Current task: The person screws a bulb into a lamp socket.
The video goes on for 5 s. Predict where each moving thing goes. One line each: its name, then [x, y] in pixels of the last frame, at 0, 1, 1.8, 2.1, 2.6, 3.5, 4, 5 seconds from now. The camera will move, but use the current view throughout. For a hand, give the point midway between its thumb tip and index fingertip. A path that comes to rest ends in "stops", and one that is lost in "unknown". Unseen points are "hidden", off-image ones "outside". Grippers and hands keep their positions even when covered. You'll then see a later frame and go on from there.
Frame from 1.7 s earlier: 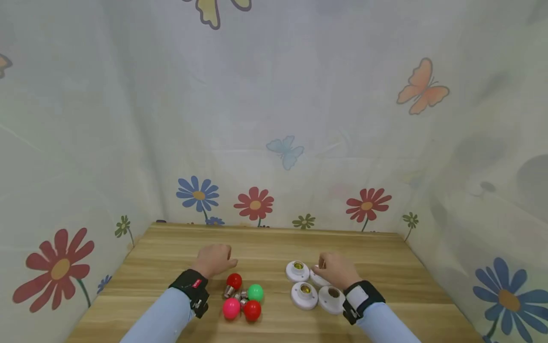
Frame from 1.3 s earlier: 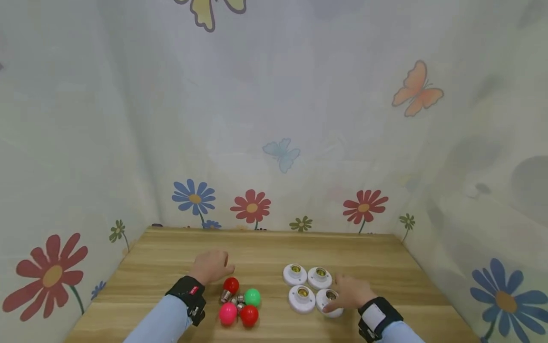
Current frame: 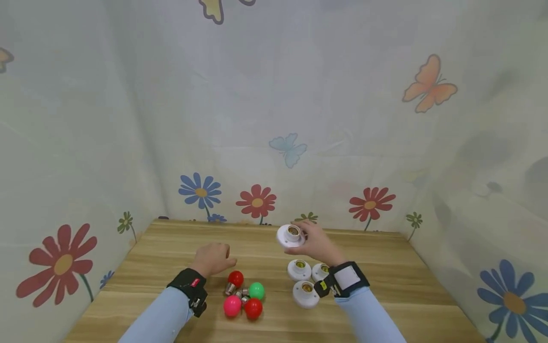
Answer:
white lamp socket: [290, 236] [281, 261] [276, 263] stops
red light bulb: [235, 279] [236, 282] [263, 222] [277, 238] [278, 249] stops
left hand: [237, 258] [243, 274] [271, 221] [284, 234] [286, 246] [286, 242] [285, 245] [284, 247]
right hand: [291, 236] [283, 259] [277, 260] stops

